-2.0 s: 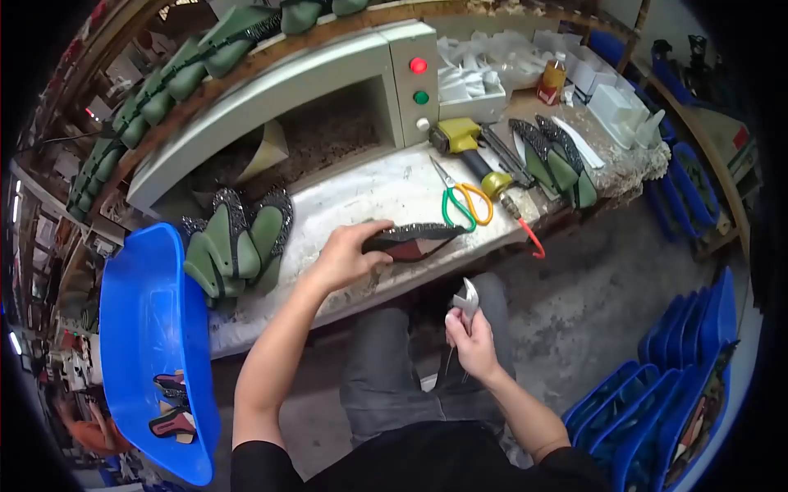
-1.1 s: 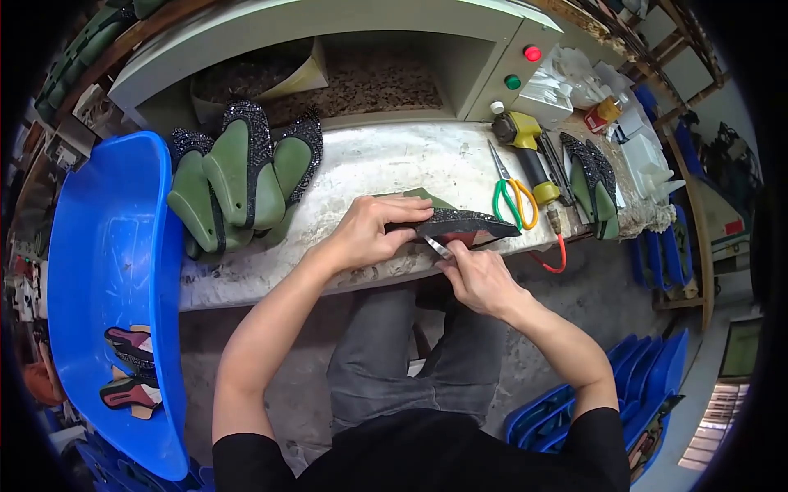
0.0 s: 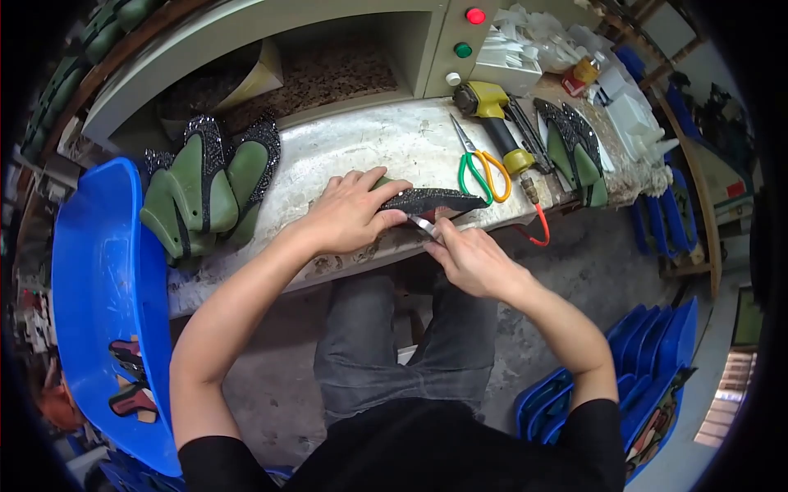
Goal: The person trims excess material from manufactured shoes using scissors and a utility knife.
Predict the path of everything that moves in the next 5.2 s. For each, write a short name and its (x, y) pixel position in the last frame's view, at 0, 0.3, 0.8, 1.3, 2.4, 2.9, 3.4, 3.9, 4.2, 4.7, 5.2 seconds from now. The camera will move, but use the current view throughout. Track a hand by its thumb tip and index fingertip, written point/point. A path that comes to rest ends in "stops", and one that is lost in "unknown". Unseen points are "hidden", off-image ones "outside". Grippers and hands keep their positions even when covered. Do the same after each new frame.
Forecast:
black sparkly shoe on a green last: (416, 202) (407, 203) (409, 200) (431, 201) (435, 209) (435, 211) (431, 213) (429, 214) (422, 210) (427, 210) (421, 212)
metal lasting pliers: (431, 231) (452, 249) (450, 244) (451, 237) (445, 243) (447, 240) (449, 245) (459, 247) (465, 225) (460, 229) (463, 248)
left hand: (397, 214)/(402, 184) (388, 216)/(401, 180) (384, 220)/(401, 179) (421, 217)/(432, 186) (433, 215)/(428, 202) (435, 215)/(430, 203) (439, 223)/(430, 205) (430, 230)/(437, 201) (423, 232)/(430, 203) (428, 227)/(428, 197) (418, 230)/(426, 195)
right hand: (438, 249)/(444, 240) (424, 261)/(431, 247) (430, 253)/(434, 243) (445, 253)/(445, 256) (447, 259)/(458, 255) (449, 258)/(459, 256) (447, 264)/(450, 265) (438, 231)/(444, 224) (460, 240)/(461, 234) (456, 229)/(449, 234) (459, 241)/(450, 241)

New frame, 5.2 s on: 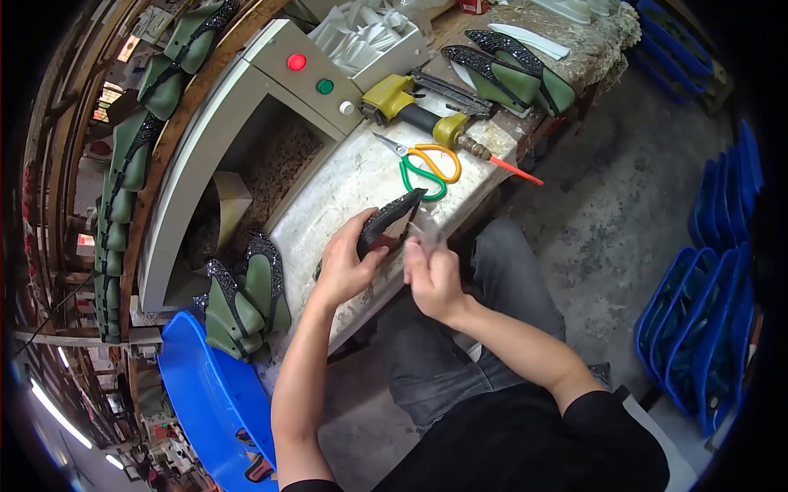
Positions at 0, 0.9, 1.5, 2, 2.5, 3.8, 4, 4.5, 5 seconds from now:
black sparkly shoe on a green last: (376, 234) (374, 237) (373, 233) (375, 230) (377, 226) (350, 256) (349, 252) (341, 253) (341, 254)
metal lasting pliers: (425, 244) (394, 259) (393, 261) (395, 264) (412, 274) (391, 238) (391, 231) (361, 235) (359, 233)
left hand: (382, 250)/(372, 216) (365, 231)/(372, 214) (366, 228)/(371, 214) (366, 228)/(372, 216) (373, 234)/(370, 213) (343, 259)/(334, 258) (343, 258)/(332, 258) (359, 280)/(328, 268) (358, 282)/(330, 267)
right hand: (412, 241)/(412, 243) (389, 265)/(393, 269) (391, 267)/(393, 273) (391, 262)/(394, 275) (407, 275)/(406, 281) (401, 225)/(392, 200) (387, 233)/(377, 212) (379, 237)/(370, 205) (363, 259)/(347, 231)

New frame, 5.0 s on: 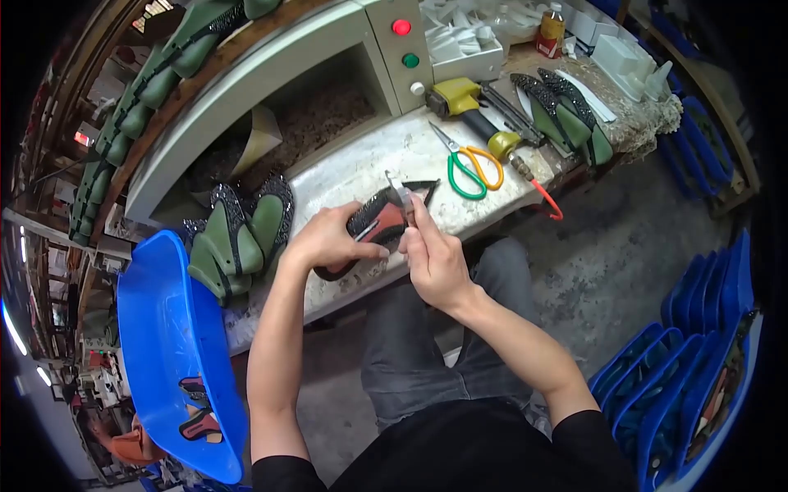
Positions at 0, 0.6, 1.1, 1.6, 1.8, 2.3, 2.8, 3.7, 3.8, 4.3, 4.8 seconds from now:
black sparkly shoe on a green last: (374, 225) (386, 225) (386, 225) (387, 225) (389, 226) (354, 309) (404, 315) (418, 332) (404, 335) (393, 345) (388, 351)
metal lasting pliers: (406, 209) (438, 218) (451, 201) (438, 208) (453, 197) (414, 186) (417, 194) stops
left hand: (385, 256)/(357, 235) (380, 219)/(359, 233) (382, 221)/(357, 237) (383, 221)/(357, 236) (389, 235)/(366, 231) (359, 330)/(351, 294) (411, 354)/(398, 297) (385, 347)/(413, 309) (390, 352)/(408, 311) (380, 370)/(396, 326) (379, 379)/(396, 338)
right hand: (404, 234)/(397, 203) (446, 196)/(438, 184) (453, 198)/(446, 182) (442, 197)/(441, 183) (452, 194)/(454, 176) (411, 205)/(412, 176) (412, 261)/(391, 250) (419, 278)/(401, 262) (421, 284)/(401, 263) (411, 313)/(391, 287) (393, 316)/(375, 284)

